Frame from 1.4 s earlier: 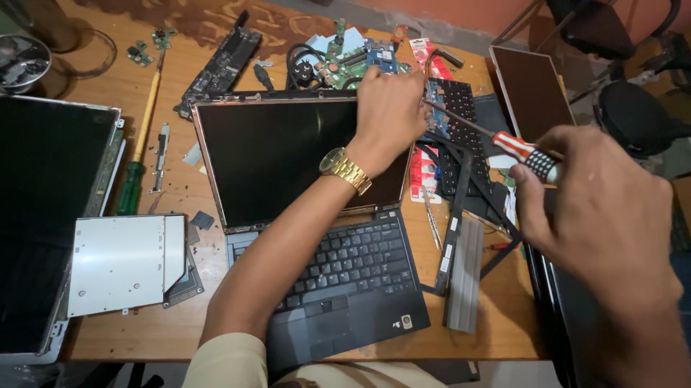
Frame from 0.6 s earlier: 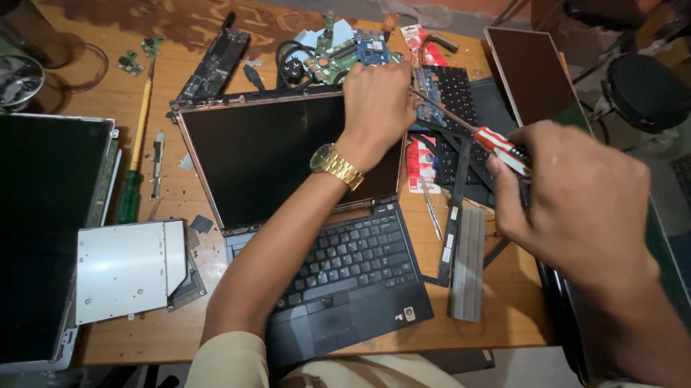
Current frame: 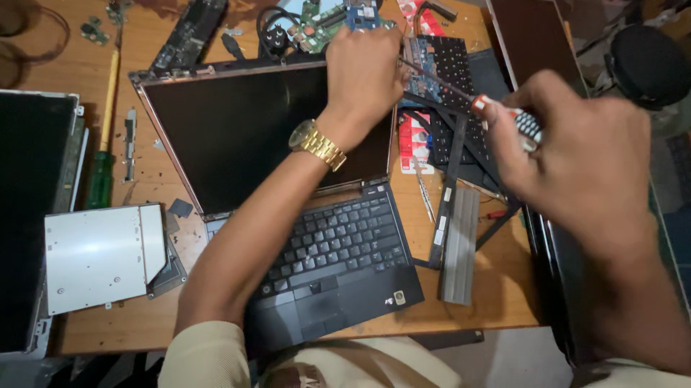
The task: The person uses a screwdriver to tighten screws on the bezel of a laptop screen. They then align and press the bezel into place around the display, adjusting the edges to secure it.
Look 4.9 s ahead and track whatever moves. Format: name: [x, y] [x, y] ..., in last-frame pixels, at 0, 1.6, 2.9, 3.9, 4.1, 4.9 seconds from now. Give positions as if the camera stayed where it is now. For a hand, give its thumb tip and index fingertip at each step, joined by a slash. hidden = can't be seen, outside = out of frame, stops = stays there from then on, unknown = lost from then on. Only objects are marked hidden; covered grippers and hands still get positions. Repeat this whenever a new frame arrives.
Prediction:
red and white handled screwdriver: [482, 106] [549, 221] [501, 266] stops
open Dell laptop: [300, 203] [342, 207] [293, 220] [290, 223] [290, 220] [294, 225]
left hand: [403, 71]/[395, 54] [374, 114]/[372, 112] [225, 309]/[203, 289] [245, 316]/[199, 293] [243, 326]/[202, 305] [235, 326]/[207, 313]
right hand: [487, 118]/[514, 116] [544, 240]/[560, 228] [378, 249]/[388, 221] [333, 265]/[337, 222] [296, 274]/[292, 222] [290, 270]/[283, 234]

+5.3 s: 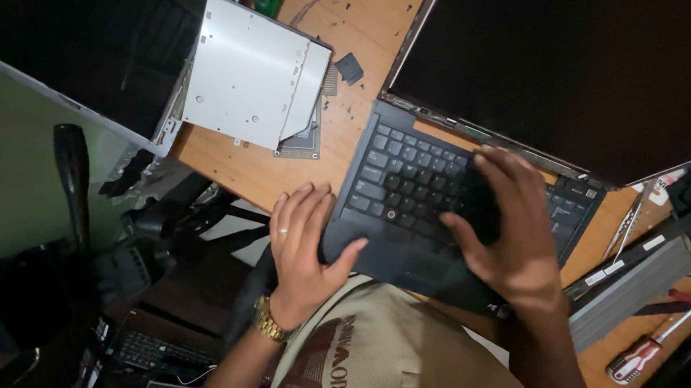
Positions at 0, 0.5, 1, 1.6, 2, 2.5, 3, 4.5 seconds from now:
open Dell laptop: [486, 156] [491, 155] [484, 150] [491, 155] [488, 157] [489, 158] [484, 157] [508, 168]
left hand: [360, 238]/[328, 196] [355, 250]/[341, 222] [348, 250]/[345, 225] [381, 287]/[376, 240] [386, 275]/[383, 236] [386, 280]/[378, 235] [352, 278]/[350, 262] [305, 235]/[298, 212]
right hand: [442, 220]/[478, 160] [444, 249]/[460, 216] [557, 256]/[569, 244] [574, 256]/[587, 249] [557, 258]/[570, 246] [478, 284]/[493, 277] [464, 311]/[467, 310] [522, 309]/[553, 302]

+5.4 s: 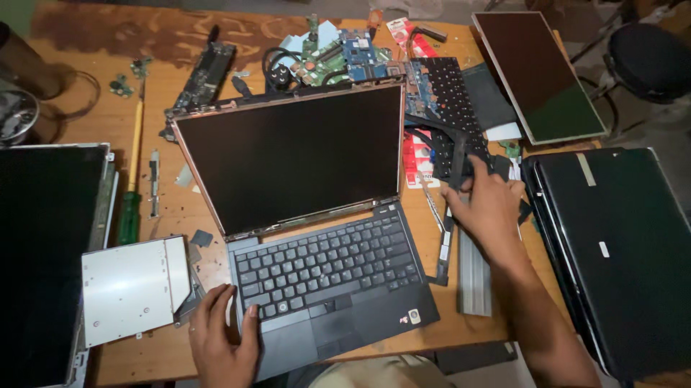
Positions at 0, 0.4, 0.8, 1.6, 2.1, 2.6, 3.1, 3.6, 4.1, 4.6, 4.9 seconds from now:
black plastic screen bezel: [451, 205] [526, 165] [559, 167] [364, 278] [340, 250] [320, 210] stops
left hand: [251, 309]/[230, 289] [250, 311]/[229, 290] [232, 303]/[212, 286] [302, 281]/[295, 269] [233, 269]/[230, 255] [215, 214]/[196, 204] [219, 214]/[199, 198] [220, 215]/[200, 197] [221, 217]/[185, 190] [221, 216]/[205, 196] [226, 215]/[205, 193]
right hand: [444, 193]/[470, 163] [523, 154]/[523, 145] [575, 159]/[563, 137] [375, 280]/[359, 266] [432, 217]/[438, 190] [409, 189]/[409, 171] [408, 192]/[409, 181] [406, 192]/[410, 185] [407, 188]/[404, 185] [407, 185]/[405, 180] [405, 173]/[404, 171]

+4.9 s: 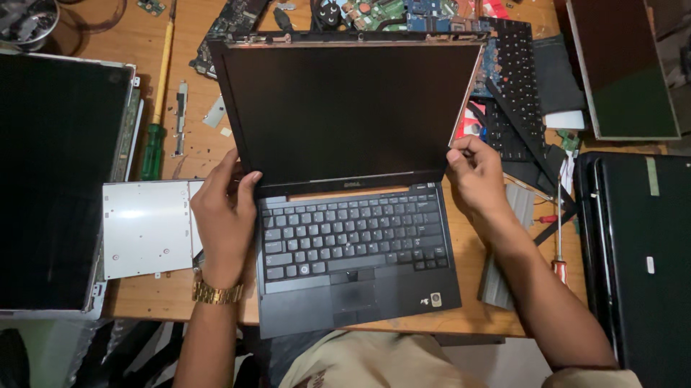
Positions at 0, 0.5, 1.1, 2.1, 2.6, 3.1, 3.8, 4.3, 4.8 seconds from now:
left hand: [258, 174]/[239, 147] [279, 190]/[229, 135] [294, 194]/[219, 133] [268, 177]/[223, 152] [246, 169]/[231, 154] [243, 168]/[229, 155] [239, 169]/[222, 159] [242, 166]/[228, 156] [242, 160]/[226, 150]
right hand: [449, 152]/[448, 150] [426, 177]/[430, 166] [407, 187]/[438, 143] [407, 181]/[431, 132] [421, 173]/[451, 159] [434, 167]/[448, 168] [438, 165]/[449, 161] [438, 160]/[449, 161] [436, 154]/[450, 149]

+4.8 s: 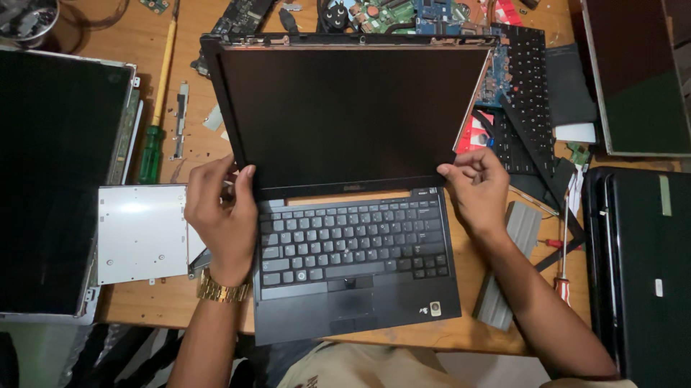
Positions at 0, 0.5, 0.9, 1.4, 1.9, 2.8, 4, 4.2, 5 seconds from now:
black plastic screen bezel: [352, 188] [351, 187] [350, 184] [353, 184] [354, 183] [341, 185] [353, 181] [329, 186] [297, 195]
left hand: [248, 167]/[233, 157] [274, 185]/[232, 143] [279, 185]/[231, 137] [299, 188]/[233, 135] [307, 190]/[238, 142] [304, 192]/[239, 141] [291, 190]/[246, 141] [276, 190]/[253, 156] [262, 187]/[259, 167]
right hand: [443, 164]/[457, 160] [442, 163]/[451, 166] [435, 175]/[437, 171] [424, 181]/[429, 157] [401, 185]/[439, 144] [345, 187]/[372, 146] [378, 191]/[389, 182] [331, 198]/[342, 191] [254, 177]/[238, 157]

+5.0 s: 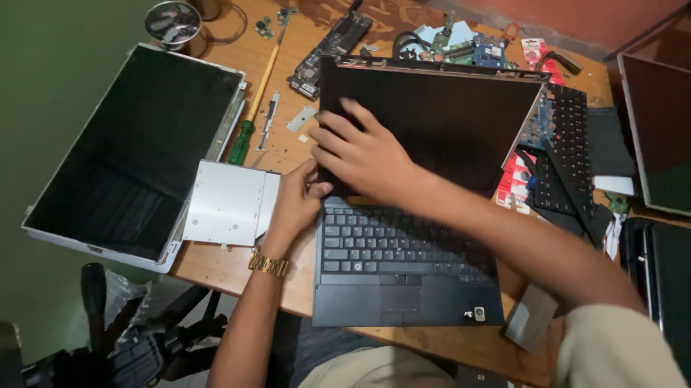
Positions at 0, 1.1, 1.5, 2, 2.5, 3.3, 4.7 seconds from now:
black plastic screen bezel: [362, 194] [409, 189] stops
left hand: [328, 187]/[329, 169] [324, 161]/[326, 168] [325, 162]/[330, 166] [325, 161]/[331, 165] [323, 160]/[319, 148] [326, 158]/[319, 145] [326, 157]/[317, 134]
right hand: [335, 169]/[327, 150] [310, 88]/[307, 62] [310, 65]/[321, 60] [318, 57]/[318, 53] [324, 67]/[314, 52] [329, 53]/[322, 49] [329, 56]/[325, 51]

